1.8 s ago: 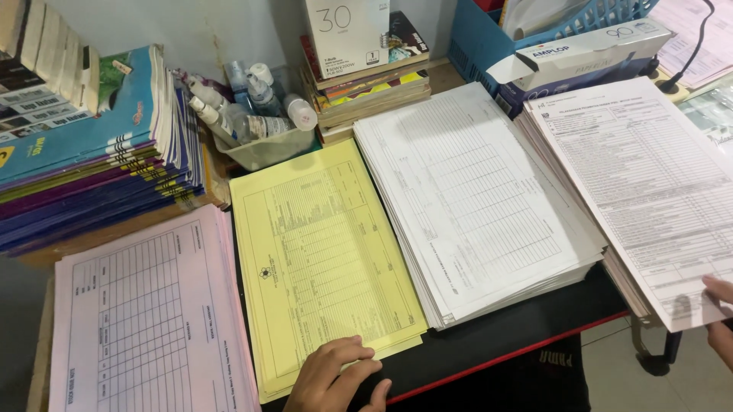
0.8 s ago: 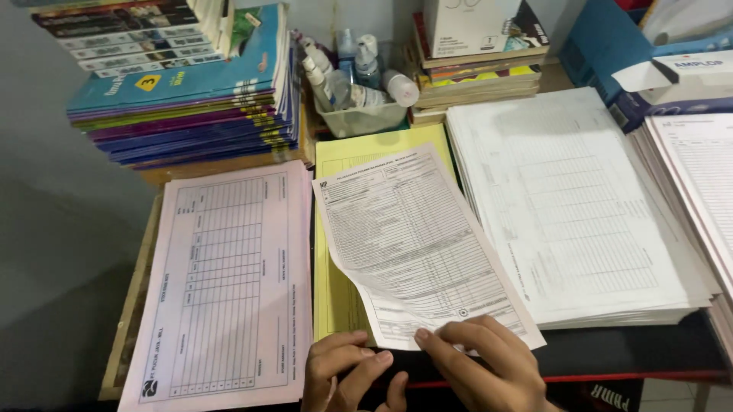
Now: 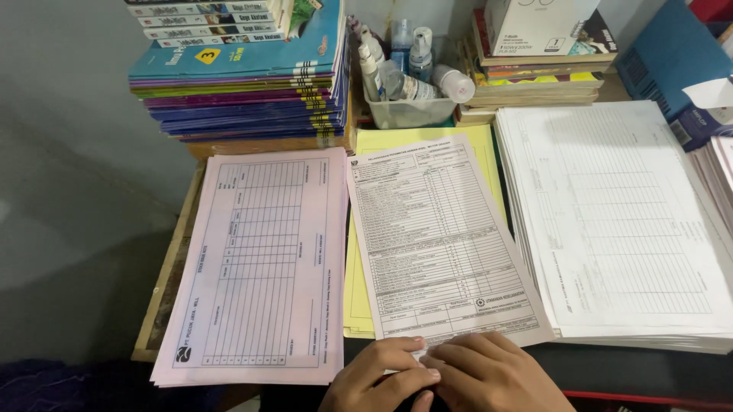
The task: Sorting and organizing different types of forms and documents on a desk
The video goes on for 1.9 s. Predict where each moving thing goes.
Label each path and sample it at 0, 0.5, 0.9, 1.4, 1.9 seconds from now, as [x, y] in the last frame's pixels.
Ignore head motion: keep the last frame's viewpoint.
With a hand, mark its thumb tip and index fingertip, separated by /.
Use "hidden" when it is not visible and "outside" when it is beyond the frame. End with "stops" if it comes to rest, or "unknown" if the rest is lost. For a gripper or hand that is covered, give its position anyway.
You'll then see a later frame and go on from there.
white checklist form: [440, 240] [442, 248] [444, 261] [442, 258] [434, 251]
left hand: [434, 386]/[438, 377] [442, 384]/[440, 363] [427, 396]/[433, 370] [441, 378]/[432, 358] [429, 361]/[400, 328]
right hand: [435, 385]/[429, 365] [488, 369]/[480, 375] [478, 388]/[474, 377] [460, 363]/[463, 359] [487, 357]/[478, 343]

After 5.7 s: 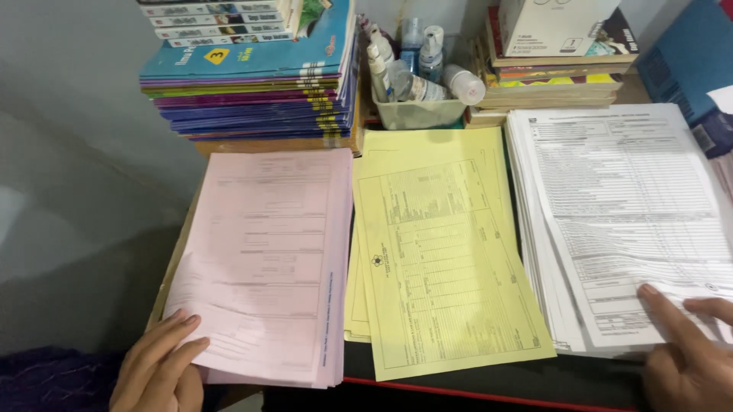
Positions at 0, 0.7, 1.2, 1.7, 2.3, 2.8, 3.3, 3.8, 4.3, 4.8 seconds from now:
white checklist form: [633, 220] [624, 226] [616, 223] stops
yellow form: [448, 267] [448, 267] [444, 259] [445, 279] [437, 239] [442, 234] [445, 234] [436, 235] stops
left hand: [181, 344]/[208, 338] [234, 377]/[227, 336] [436, 391]/[428, 384] [461, 398]/[462, 371] [451, 360]/[434, 372] [445, 359]/[447, 353] [453, 362]/[467, 348] [453, 369]/[459, 344] [453, 352]/[452, 346] [446, 344]/[444, 355]
right hand: [682, 336]/[648, 294] [665, 332]/[617, 311] [671, 337]/[631, 306] [669, 337]/[637, 308] [658, 325]/[634, 307] [646, 319]/[626, 306] [644, 318]/[625, 306] [647, 321]/[623, 307] stops

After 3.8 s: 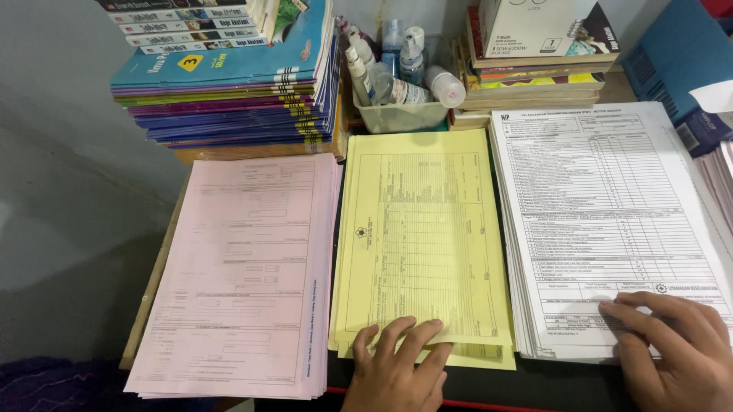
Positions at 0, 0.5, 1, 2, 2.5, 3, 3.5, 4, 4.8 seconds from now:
white form with grid table: hidden hidden hidden outside outside outside [460, 254] [436, 251] [407, 256]
left hand: [440, 374]/[445, 350] [439, 358]/[437, 352] [431, 350]/[428, 362] [445, 348]/[447, 340] [437, 339]/[446, 332] [434, 338]/[445, 333] [421, 359]/[419, 359] [413, 353]/[404, 345] [360, 373]/[367, 338]
right hand: [634, 321]/[609, 308] [637, 324]/[606, 308] [636, 323]/[607, 306] [724, 379]/[713, 353] unknown

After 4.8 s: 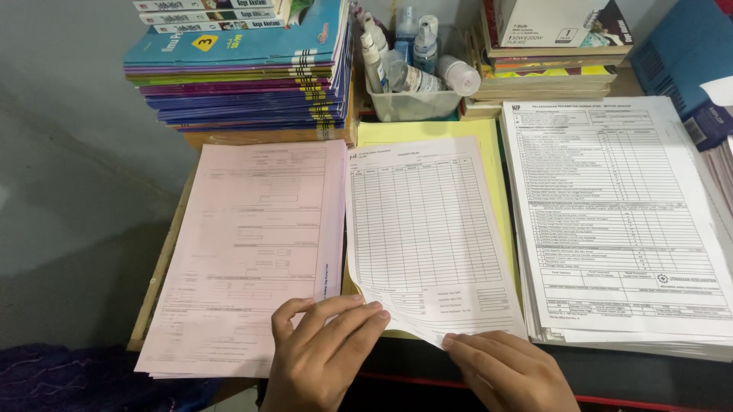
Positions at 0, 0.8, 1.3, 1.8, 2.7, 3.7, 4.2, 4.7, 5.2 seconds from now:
white form with grid table: [428, 238] [426, 237] [430, 251] [481, 289] [619, 226] [638, 212] [627, 208] stops
pink form with dark print: hidden [392, 314] [370, 272] [399, 173] [413, 240] [456, 251] [391, 283] [317, 265] [267, 253]
left hand: [383, 350]/[386, 319] [413, 348]/[426, 344] [453, 381]/[456, 390] [446, 364]/[421, 371] [401, 329]/[432, 313] [452, 348]/[461, 341] [406, 393]/[406, 380] unknown
right hand: [460, 360]/[445, 343] [457, 351]/[463, 340] [485, 368]/[477, 350] [534, 385]/[526, 402] [676, 298]/[690, 310] [678, 316]/[648, 283] [684, 318]/[650, 286] [677, 331]/[648, 288] [664, 330]/[639, 288]

